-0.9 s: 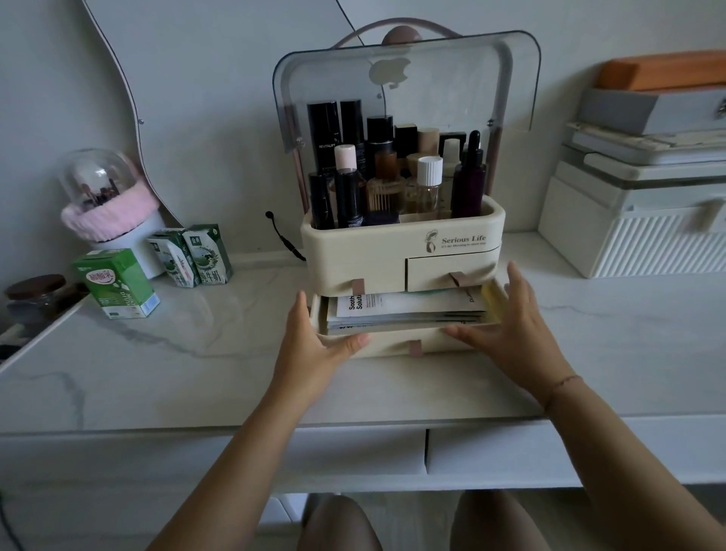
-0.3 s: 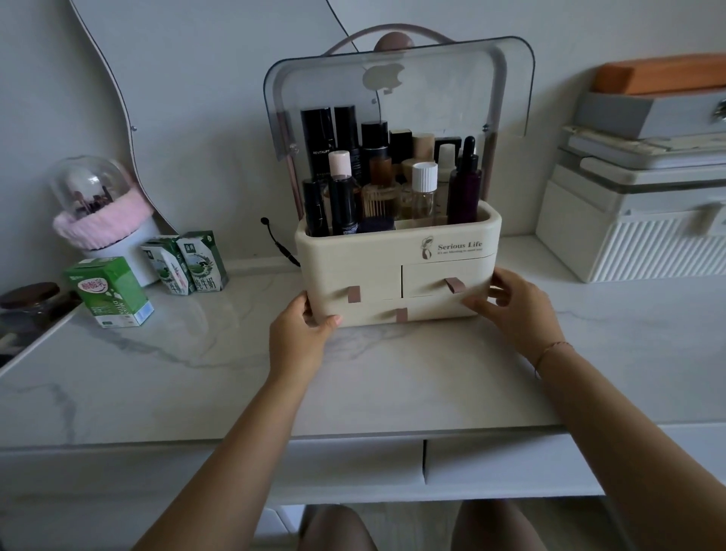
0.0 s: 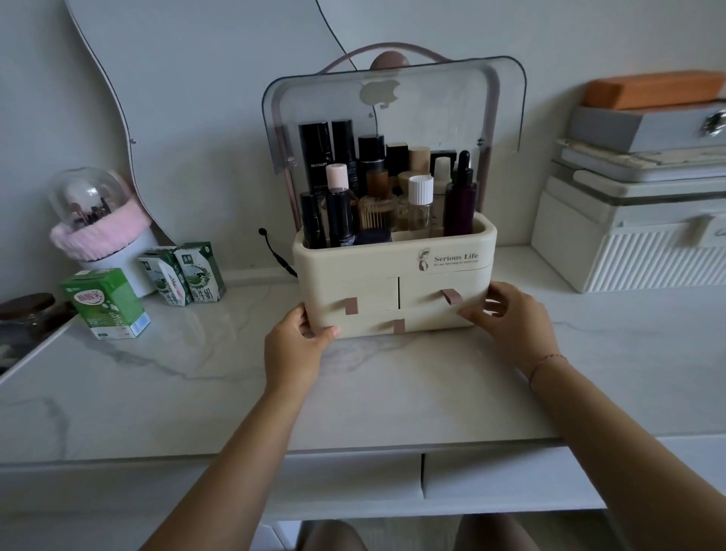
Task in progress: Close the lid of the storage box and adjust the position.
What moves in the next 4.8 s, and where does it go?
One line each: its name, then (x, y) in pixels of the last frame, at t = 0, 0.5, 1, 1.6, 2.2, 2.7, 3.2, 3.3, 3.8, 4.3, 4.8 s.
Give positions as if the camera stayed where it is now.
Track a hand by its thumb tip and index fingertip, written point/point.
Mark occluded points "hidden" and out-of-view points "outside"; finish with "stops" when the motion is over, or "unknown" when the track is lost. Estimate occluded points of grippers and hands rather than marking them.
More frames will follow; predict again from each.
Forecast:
clear lid with apple sticker: (394, 109) (394, 109) (394, 109) (394, 109) (394, 109) (394, 109) (394, 109) (394, 109) (401, 103) (393, 166) (489, 146)
left hand: (335, 330)/(321, 305) (288, 163)/(258, 144) (324, 230)/(308, 212) (337, 227)/(319, 205) (326, 219)/(323, 206) (323, 219)/(314, 199) (314, 233)/(306, 216) (315, 232)/(306, 216) (251, 120)/(257, 106) (290, 206)/(290, 192) (323, 262)/(314, 246)
right hand: (461, 308)/(471, 292) (478, 171)/(526, 129) (443, 196)/(464, 185) (432, 190)/(466, 154) (411, 174)/(410, 162) (381, 152)/(387, 142) (331, 169)/(344, 182) (328, 171)/(344, 183) (498, 58)/(503, 42) (506, 191)/(495, 181) (455, 268)/(461, 244)

